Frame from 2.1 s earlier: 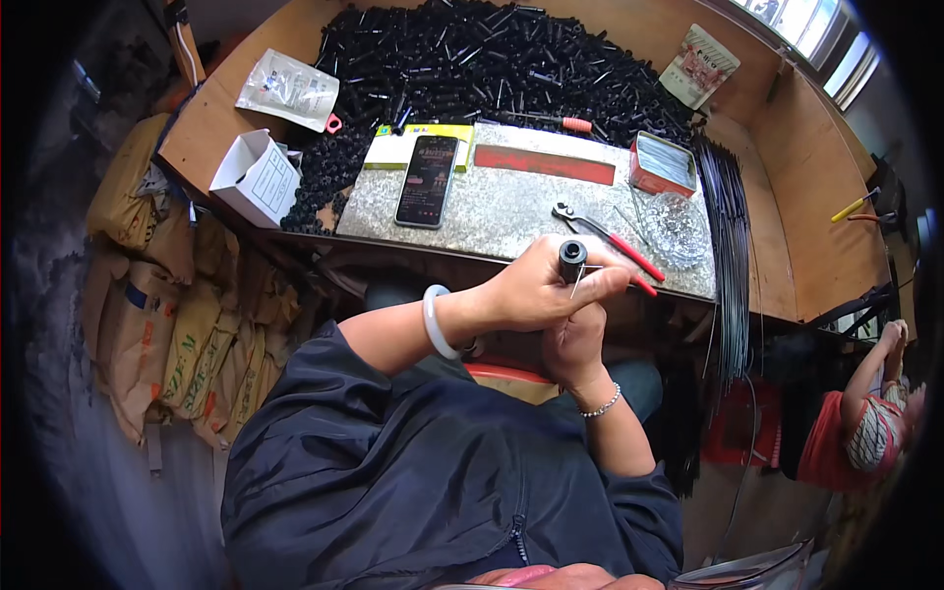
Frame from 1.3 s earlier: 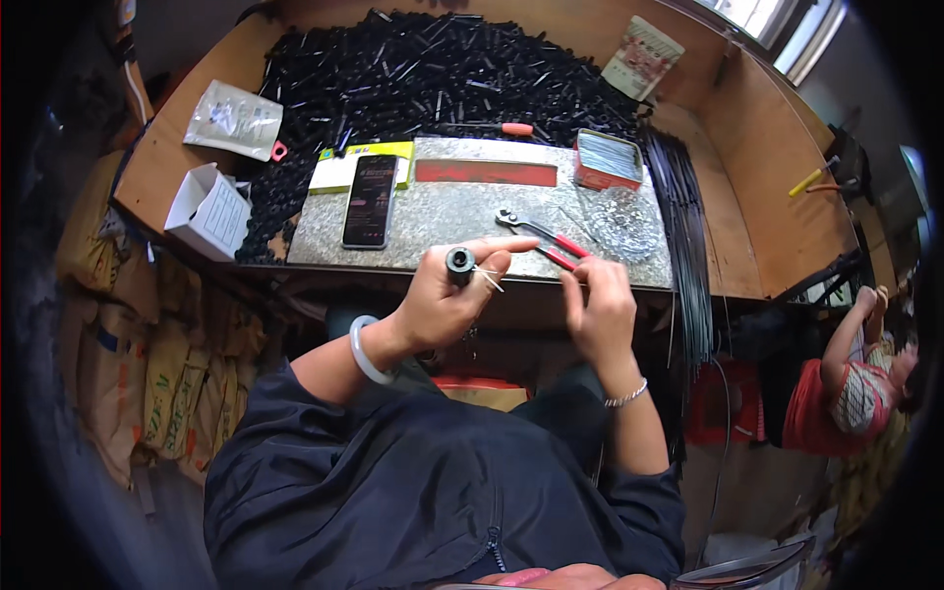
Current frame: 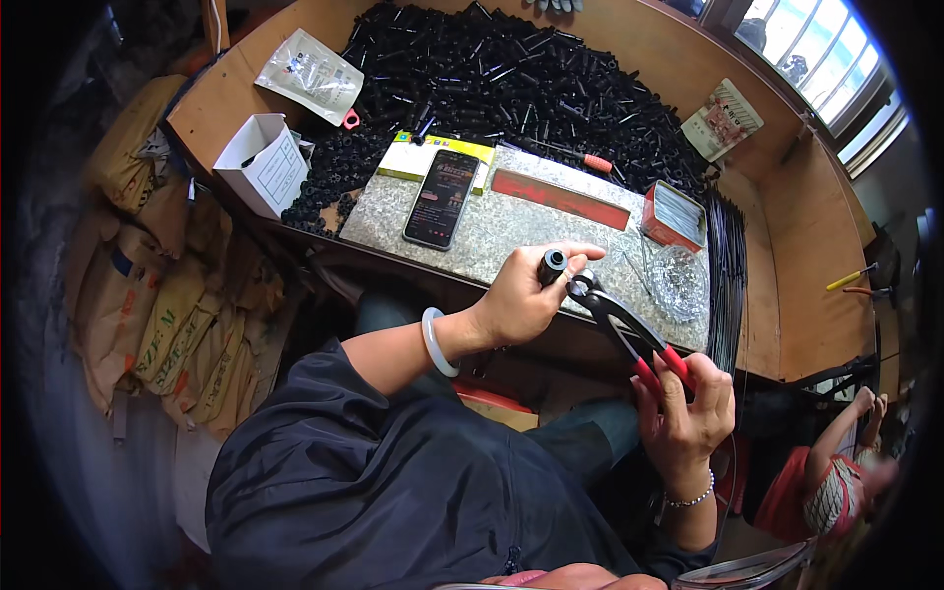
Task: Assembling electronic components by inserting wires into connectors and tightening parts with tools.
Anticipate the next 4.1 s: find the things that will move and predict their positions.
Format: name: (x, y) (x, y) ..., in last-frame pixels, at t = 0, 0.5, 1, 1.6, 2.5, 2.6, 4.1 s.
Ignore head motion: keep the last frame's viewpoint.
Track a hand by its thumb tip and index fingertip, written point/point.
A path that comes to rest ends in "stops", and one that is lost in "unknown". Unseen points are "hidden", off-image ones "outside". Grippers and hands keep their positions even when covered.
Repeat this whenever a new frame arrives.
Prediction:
red-handled pliers: (627, 327) (599, 362) (591, 385) (599, 363) (669, 266) (669, 264) (557, 446)
black rib assembly with tube hub: (552, 267) (552, 302) (556, 308) (551, 312) (534, 315) (533, 314) (568, 347)
left hand: (583, 260)/(602, 251) (588, 297)/(610, 285) (591, 311)/(616, 301) (585, 314)/(612, 303) (577, 312)/(596, 301) (576, 312)/(595, 301) (610, 357)/(625, 332)
right hand: (643, 375)/(665, 359) (607, 407)/(630, 361) (584, 473)/(572, 430) (607, 406)/(594, 375) (695, 295)/(693, 291) (696, 294)/(694, 289) (568, 366)/(596, 352)

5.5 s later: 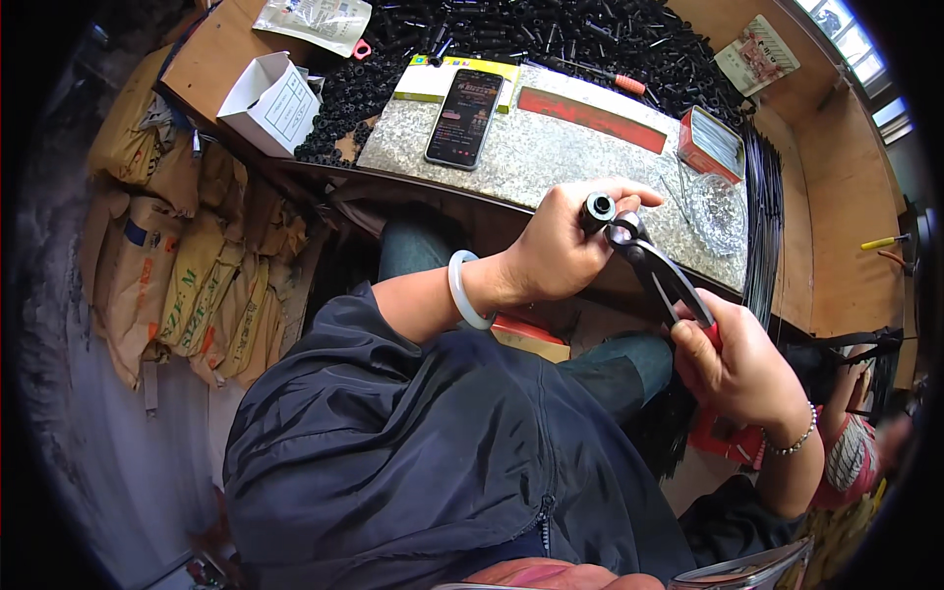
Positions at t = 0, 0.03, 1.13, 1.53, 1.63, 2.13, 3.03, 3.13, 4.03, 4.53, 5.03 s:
red-handled pliers: (661, 274) (660, 274) (646, 193) (664, 221) stops
black rib assembly with tube hub: (596, 212) (595, 211) (632, 232) (510, 181) (381, 166) hidden hidden hidden hidden hidden hidden
bundle of black metal ribs: hidden hidden hidden hidden hidden hidden hidden hidden (766, 265) (801, 266) (833, 273)
left hand: (638, 205)/(659, 203) (638, 203)/(658, 203) (608, 279)/(608, 238) (509, 220)/(496, 162) (396, 204)/(365, 146) (359, 360)/(334, 340) outside outside (554, 294)/(594, 283) (557, 289)/(577, 284) (567, 290)/(584, 290)
right hand: (670, 332)/(669, 317) (667, 332)/(667, 318) (661, 237)/(679, 213) (630, 276)/(642, 258) (626, 282)/(635, 266) (581, 286)/(586, 272) (760, 316)/(769, 312) (782, 320)/(790, 320) (763, 280)/(760, 294) (797, 289)/(796, 299) (831, 295)/(831, 314)

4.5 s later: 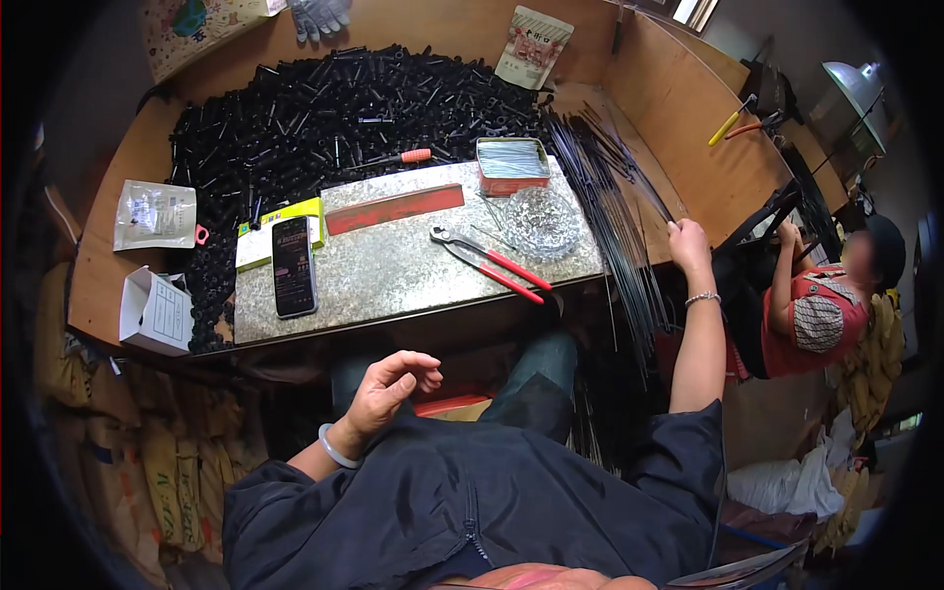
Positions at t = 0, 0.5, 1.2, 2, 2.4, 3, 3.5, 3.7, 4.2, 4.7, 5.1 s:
bundle of black metal ribs: (659, 204) (693, 188) (672, 155) (375, 216) (352, 231) (348, 271) (348, 257) (377, 248) (406, 245) (387, 252) (433, 275)
single black metal rib: hidden hidden hidden hidden hidden hidden (618, 235) (629, 228) (526, 324) hidden hidden
left hand: (411, 380)/(433, 363) (423, 374)/(443, 364) (465, 369)/(462, 319) (375, 222)/(307, 194) (377, 230)/(379, 191) (345, 224)/(359, 185) (374, 243)/(394, 205) (401, 232)/(417, 193) (427, 240)/(437, 200) (415, 244)/(427, 213) (391, 192)/(407, 170)
right hand: (666, 226)/(672, 233) (702, 209)/(713, 222) (675, 205)/(662, 180) (498, 373)/(479, 318) (496, 389)/(467, 343) (605, 258)/(619, 263) (625, 274)/(629, 273) (643, 263)/(647, 260) (544, 365)/(529, 339) (489, 374)/(470, 382) (475, 348)/(469, 348)

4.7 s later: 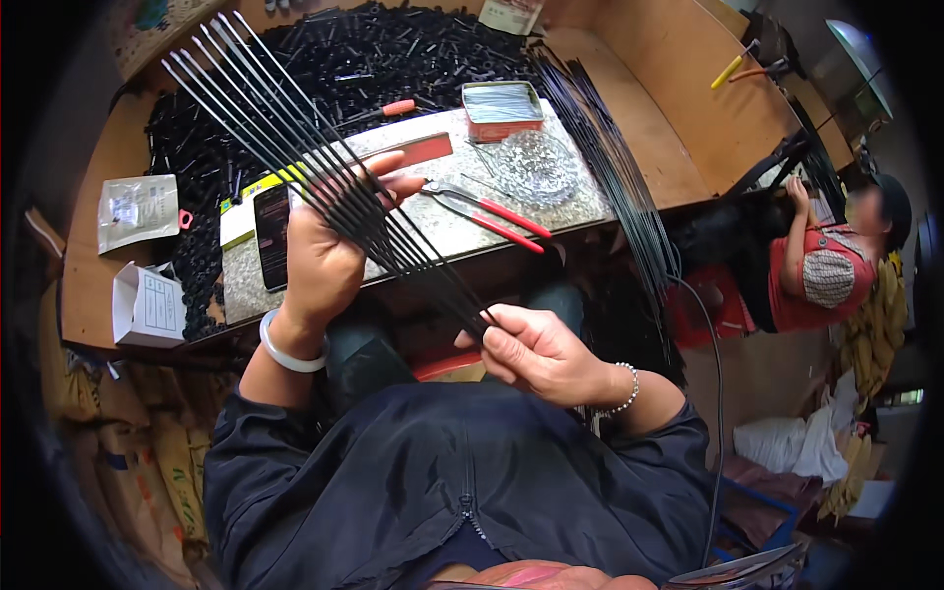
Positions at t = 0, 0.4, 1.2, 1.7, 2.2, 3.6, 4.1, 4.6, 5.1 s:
bundle of black metal ribs: (358, 214) (419, 234) (406, 262) (405, 258) (408, 271) stops
thin silver wire: hidden hidden hidden hidden (461, 142) (398, 149) stops
left hand: (389, 202)/(400, 167) (367, 152)/(382, 127) (418, 293)/(450, 267) (417, 288)/(457, 268) (416, 289)/(456, 267) (411, 282)/(457, 264) unknown
right hand: (484, 338)/(464, 349) (470, 308)/(464, 309) (464, 279)/(466, 270) (492, 109)/(497, 103) (444, 108)/(446, 106) (399, 143)/(406, 140) stops

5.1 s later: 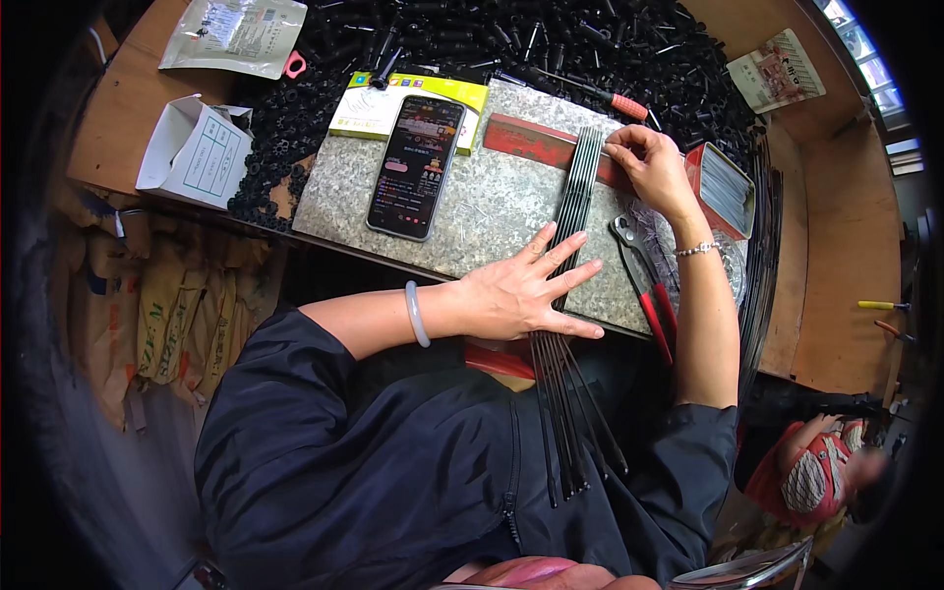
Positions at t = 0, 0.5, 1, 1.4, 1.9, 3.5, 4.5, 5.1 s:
thin silver wire: (602, 147) (599, 140) (596, 140) (599, 138) (608, 131) (595, 137) (588, 134) hidden
right hand: (611, 148)/(616, 145) (607, 144)/(612, 144) (603, 141)/(610, 143) (606, 136)/(613, 134) (618, 126)/(620, 127) (606, 136)/(609, 144) (608, 136)/(595, 133) (714, 183)/(719, 181)

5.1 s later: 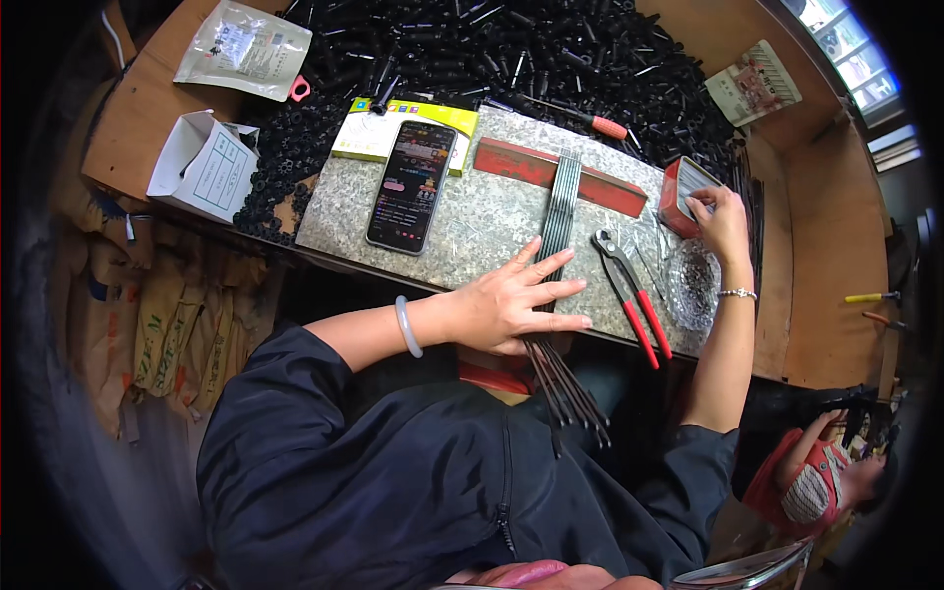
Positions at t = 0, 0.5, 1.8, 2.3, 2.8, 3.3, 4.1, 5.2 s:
bundle of black metal ribs: (544, 295) (558, 318) (565, 396) (564, 387) (550, 270) (670, 450) (627, 339) (540, 405)
left hand: (525, 345)/(589, 330) (588, 402)/(636, 374) (585, 419)/(608, 394) (578, 409)/(606, 385) (514, 314)/(583, 255) (571, 392)/(577, 371) (590, 569)/(682, 507) (587, 68)/(591, 59)
right hand: (694, 196)/(699, 194) (727, 238)/(726, 230) (625, 441)/(640, 444) (605, 440)/(617, 442) (524, 394)/(562, 326) (758, 481)/(730, 478) (524, 388)/(518, 387) (567, 359)/(539, 361)

